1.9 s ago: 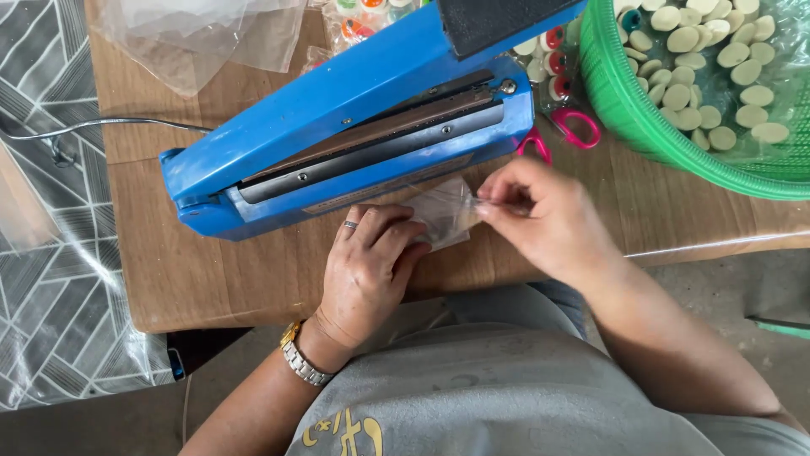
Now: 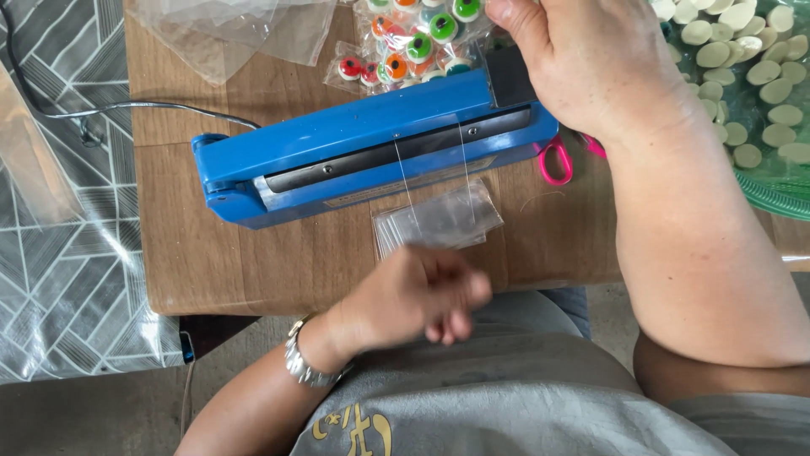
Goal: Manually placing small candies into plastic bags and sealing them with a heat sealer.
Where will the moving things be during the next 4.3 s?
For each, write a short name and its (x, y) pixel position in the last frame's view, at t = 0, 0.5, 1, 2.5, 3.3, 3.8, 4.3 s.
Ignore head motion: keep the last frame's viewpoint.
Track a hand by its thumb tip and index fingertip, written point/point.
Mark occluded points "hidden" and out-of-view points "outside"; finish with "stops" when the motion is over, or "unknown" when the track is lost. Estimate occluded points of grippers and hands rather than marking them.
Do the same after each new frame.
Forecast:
blue heat sealer: hidden (371, 144) (371, 147) (390, 135) stops
small clear plastic bag: (434, 175) (434, 175) (434, 175) (438, 178) (422, 191) (435, 187) (464, 160)

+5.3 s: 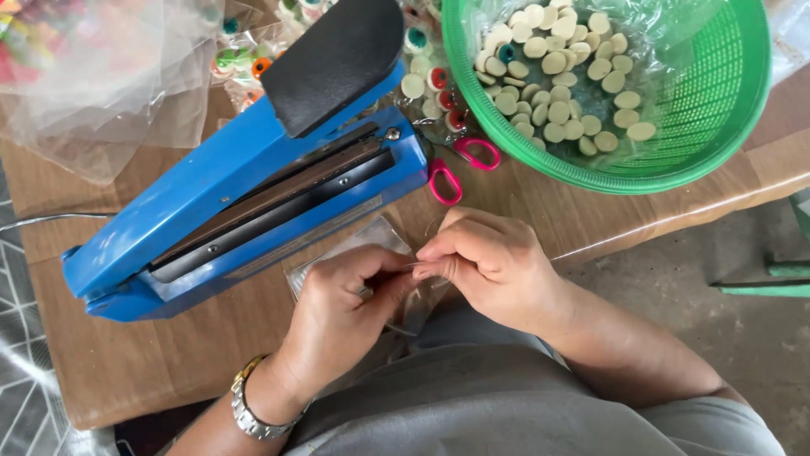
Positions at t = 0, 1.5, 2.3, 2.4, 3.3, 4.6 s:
small clear plastic bag: (415, 289) (452, 212) (452, 230) (449, 231) (444, 254) (476, 295)
teal eyeball candy: (506, 53) (496, 143) (469, 173) (470, 182) (449, 198) (472, 247)
left hand: (418, 276)/(416, 272) (442, 197)/(461, 180) (445, 203)/(466, 195) (445, 202)/(466, 184) (455, 217)/(464, 198) (460, 235)/(464, 221)
right hand: (419, 261)/(426, 256) (497, 154)/(495, 127) (470, 181)/(469, 164) (472, 190)/(468, 173) (457, 244)/(459, 193) (473, 238)/(472, 229)

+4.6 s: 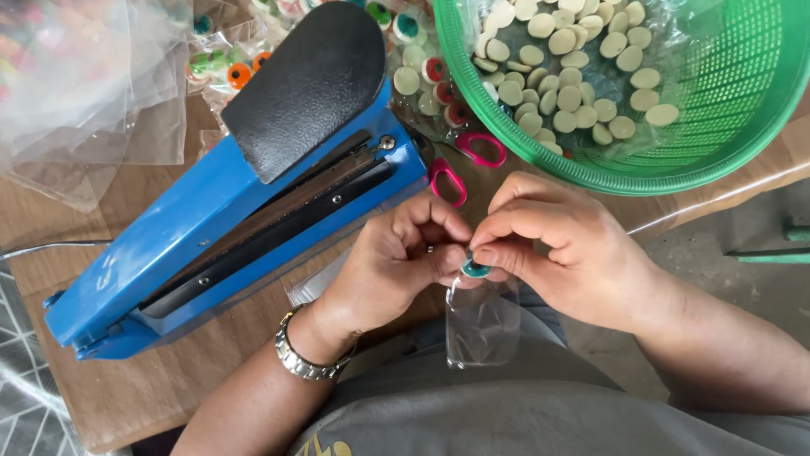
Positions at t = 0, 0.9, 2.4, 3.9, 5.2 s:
small clear plastic bag: (482, 317) (475, 310) (468, 263) (464, 235) (461, 263)
teal eyeball candy: (476, 266) (474, 272) hidden (454, 233) (450, 265)
left hand: (462, 250)/(466, 234) (468, 253)/(460, 260) (469, 254)/(475, 263) (462, 247)/(472, 250) (461, 249)/(464, 255)
right hand: (476, 254)/(476, 247) (475, 278)/(476, 259) (453, 243)/(456, 241) (464, 231)/(463, 224) (445, 238)/(449, 239)

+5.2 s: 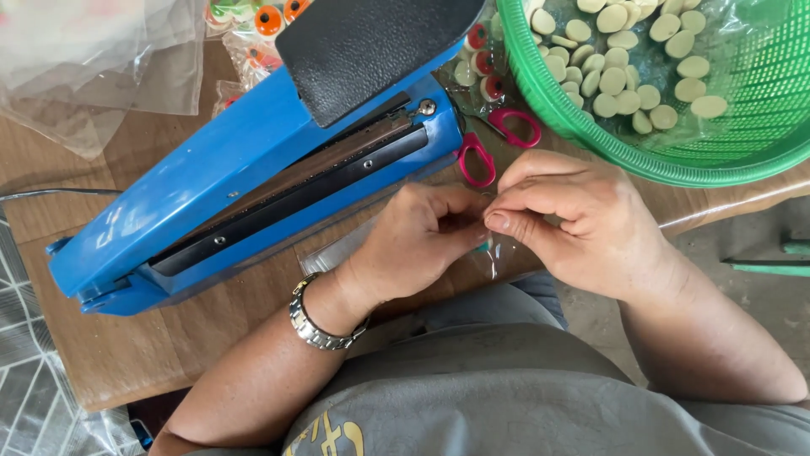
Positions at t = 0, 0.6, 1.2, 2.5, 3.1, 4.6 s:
small clear plastic bag: (494, 243) (505, 195) (506, 213) (497, 222) (525, 228) (520, 203)
teal eyeball candy: (482, 244) (494, 217) (491, 238) (484, 250) (497, 246) (490, 230)
left hand: (492, 229)/(495, 236) (499, 227)/(510, 238) (496, 222)/(495, 228) (500, 234)/(502, 227) (501, 267)/(518, 254) (500, 256)/(521, 191)
right hand: (482, 215)/(487, 216) (517, 189)/(525, 186) (508, 184)/(515, 185) (501, 184)/(502, 188) (606, 211)/(561, 185) (633, 36)/(614, 9)

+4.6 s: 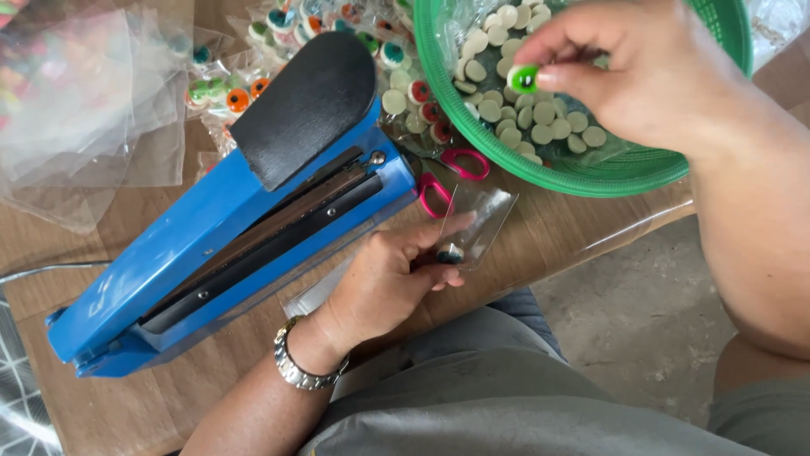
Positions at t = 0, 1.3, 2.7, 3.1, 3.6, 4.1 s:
teal eyeball candy: hidden (486, 193) (458, 238) stops
green eyeball candy: (523, 79) hidden (538, 133) stops
green eyeball candy: hidden hidden hidden (477, 73) (525, 80) hidden
left hand: (461, 277)/(472, 217) (454, 270)/(469, 216) (463, 270)/(470, 256) stops
right hand: (534, 82)/(515, 64) (498, 178)/(460, 177) (487, 79)/(471, 83) (489, 68)/(476, 68) (528, 82)/(508, 76) (522, 87)/(500, 94)

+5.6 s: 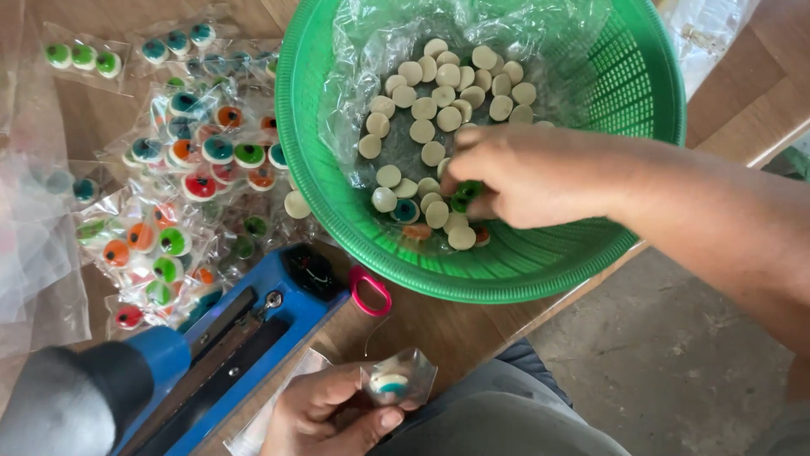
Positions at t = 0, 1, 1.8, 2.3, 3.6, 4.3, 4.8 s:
small clear plastic bag: (399, 379) (380, 343) (361, 380) (362, 385) (270, 450) outside outside
teal eyeball candy: hidden (366, 376) (365, 390) (368, 413) hidden outside outside
teal eyeball candy: (391, 385) (370, 358) (370, 372) (367, 385) outside outside outside
teal eyeball candy: (405, 210) (437, 195) (362, 391) (352, 372) (269, 428) outside outside
left hand: (404, 412)/(409, 395) (381, 389)/(385, 365) (389, 407)/(387, 354) (364, 411)/(389, 380) outside/(249, 434) outside/(238, 454) outside
right hand: (475, 214)/(460, 201) (454, 222)/(429, 204) (388, 395)/(376, 362) (355, 376)/(344, 365) (272, 446)/(241, 390) (253, 439)/(236, 396) (257, 429)/(248, 389)

